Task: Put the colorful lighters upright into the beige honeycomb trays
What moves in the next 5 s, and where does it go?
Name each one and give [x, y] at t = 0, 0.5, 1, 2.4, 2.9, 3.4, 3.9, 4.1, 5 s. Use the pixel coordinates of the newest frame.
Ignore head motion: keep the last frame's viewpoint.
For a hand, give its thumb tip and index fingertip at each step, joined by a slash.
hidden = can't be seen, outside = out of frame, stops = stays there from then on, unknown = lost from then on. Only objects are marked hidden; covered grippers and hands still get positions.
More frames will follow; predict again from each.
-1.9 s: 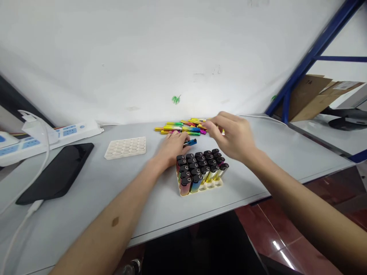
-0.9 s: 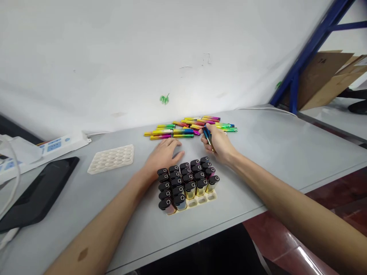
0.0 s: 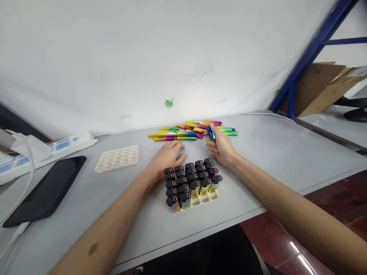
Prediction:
blue and gold lighter: [212, 135] [214, 137] [213, 137] [204, 195] [199, 195] [198, 196] [199, 194] [197, 194] [198, 197]
right hand: [210, 122]/[207, 135] [212, 125]/[216, 141] [212, 123]/[216, 142] [210, 203]/[208, 190] [201, 202]/[197, 192] [198, 202]/[196, 193] [202, 203]/[198, 194] [202, 204]/[198, 195] [223, 145]/[227, 144]

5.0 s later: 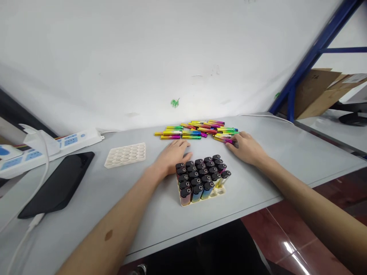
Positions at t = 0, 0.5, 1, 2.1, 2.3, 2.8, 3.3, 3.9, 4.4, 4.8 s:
magenta and gold lighter: [224, 140] [218, 124] [215, 133] [220, 138] [220, 138] [214, 136] [232, 134] [219, 187] stops
right hand: [227, 144]/[230, 143] [216, 123]/[218, 128] [208, 131]/[215, 136] [218, 128]/[224, 143] [218, 129]/[223, 143] [209, 134]/[215, 142] [243, 127]/[245, 124] [221, 195]/[215, 187] [220, 131]/[219, 133] [221, 141]/[220, 136]

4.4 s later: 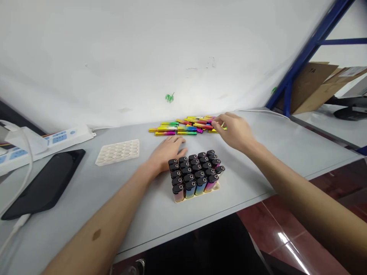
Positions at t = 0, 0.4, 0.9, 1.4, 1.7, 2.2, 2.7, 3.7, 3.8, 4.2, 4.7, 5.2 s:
silver and gold lighter: [216, 131] [217, 132] [207, 139] [211, 134] [216, 126] [215, 127] [220, 130] [221, 130] [220, 135] [248, 160] [221, 179] [219, 179]
left hand: [187, 150]/[186, 144] [186, 150]/[186, 144] [186, 149]/[185, 143] [186, 149]/[186, 144] [186, 150]/[186, 144] [186, 149]/[186, 144] [186, 150]/[186, 144] [186, 150]/[187, 144] [186, 149]/[187, 144] [187, 150]/[187, 144] [186, 149]/[185, 143] [187, 137]/[188, 136]
right hand: [216, 126]/[215, 129] [218, 137]/[217, 132] [209, 144]/[206, 140] [208, 134]/[211, 135] [213, 125]/[214, 131] [211, 127]/[214, 132] [218, 121]/[223, 137] [221, 118]/[218, 135] [218, 120]/[215, 135] [248, 156]/[247, 148] [227, 183]/[230, 176] [234, 189]/[224, 182]

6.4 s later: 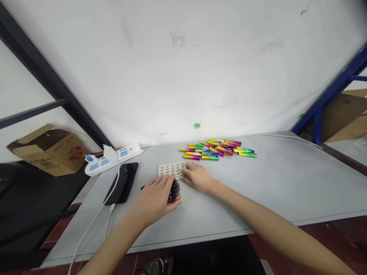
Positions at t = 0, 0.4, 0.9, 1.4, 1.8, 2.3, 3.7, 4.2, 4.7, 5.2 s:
beige honeycomb tray packed with lighters: [166, 195] [164, 174] [162, 156] [160, 158] stops
beige honeycomb tray: [171, 170] [216, 180] [222, 181] [214, 177] [214, 177] [214, 177] [214, 177] [214, 178] [224, 181] [224, 180]
red and gold lighter: hidden hidden hidden hidden hidden [232, 149] [240, 155] [240, 156] [223, 160] [214, 167]
left hand: [179, 199]/[176, 178] [176, 173]/[171, 157] [176, 156]/[174, 142] [201, 164]/[198, 153] [201, 164]/[199, 156] [200, 163]/[199, 157] [214, 182]/[211, 171] [209, 193]/[204, 171] [219, 194]/[212, 176] [220, 197]/[210, 179]
right hand: [183, 178]/[185, 176] [229, 190]/[232, 191] [236, 190]/[237, 191] [221, 152]/[222, 145] [221, 153]/[222, 151] [234, 145]/[227, 143] [238, 146]/[241, 159] [238, 146]/[241, 159] [222, 159]/[221, 158] [214, 166]/[214, 161]

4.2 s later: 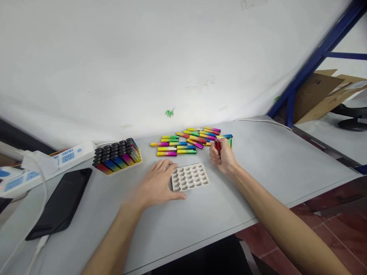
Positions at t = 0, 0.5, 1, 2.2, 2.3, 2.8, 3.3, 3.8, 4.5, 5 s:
beige honeycomb tray: [190, 177] [202, 179] [201, 178] [195, 174] [195, 174] [195, 175] [195, 176] [195, 175] [196, 180] [196, 181]
red and gold lighter: [218, 147] [199, 155] [189, 164] [180, 164] [180, 164] [180, 164] [179, 164] [178, 166] [179, 168] [181, 169]
red and gold lighter: hidden [213, 144] [213, 144] [213, 145] [214, 143] [218, 146] [219, 149] [219, 149] [203, 157] [191, 167]
left hand: [184, 197]/[179, 169] [195, 196]/[188, 175] [197, 199]/[186, 178] [190, 191]/[180, 172] [190, 191]/[180, 172] [191, 191]/[180, 172] [180, 169]/[173, 174] [182, 171]/[177, 173] [183, 172]/[181, 175] [189, 173]/[183, 178]
right hand: [216, 137]/[219, 152] [196, 155]/[197, 154] [189, 165]/[189, 158] [215, 149]/[216, 147] [214, 145]/[217, 145] [215, 135]/[213, 142] [215, 138]/[218, 153] [215, 137]/[219, 154] [198, 157]/[199, 156] [188, 171]/[191, 166]

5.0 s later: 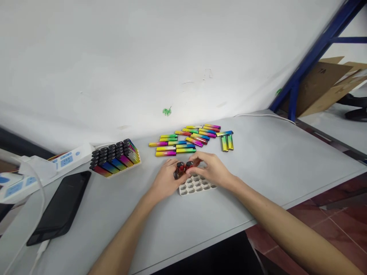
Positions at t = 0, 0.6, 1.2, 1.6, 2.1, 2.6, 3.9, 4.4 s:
beige honeycomb tray: [196, 181] [196, 180] [191, 181] [191, 181] [191, 181] [191, 182] [191, 183] [187, 184]
red and gold lighter: [181, 169] [178, 169] [172, 171] [173, 171] [173, 171] [173, 171] [172, 172] [169, 172]
red and gold lighter: [189, 167] [177, 172] stops
green and gold lighter: [224, 143] [224, 141] [210, 149] [217, 148] [216, 149] [196, 159] [186, 169] [186, 169]
blue-green and gold lighter: [231, 142] [231, 142] [231, 142] [231, 142] [231, 142] [231, 142] hidden [224, 139]
left hand: [189, 172]/[183, 178] [188, 173]/[185, 172] [183, 175]/[179, 173] [184, 175]/[179, 173] [185, 174]/[181, 172] [185, 174]/[183, 173] [189, 173]/[178, 174] [186, 174]/[175, 176]
right hand: [187, 171]/[190, 166] [220, 143]/[226, 141] [210, 141]/[209, 150] [215, 138]/[218, 156] [214, 139]/[217, 156] [194, 159]/[193, 157] [214, 141]/[216, 139] [224, 143]/[224, 141]

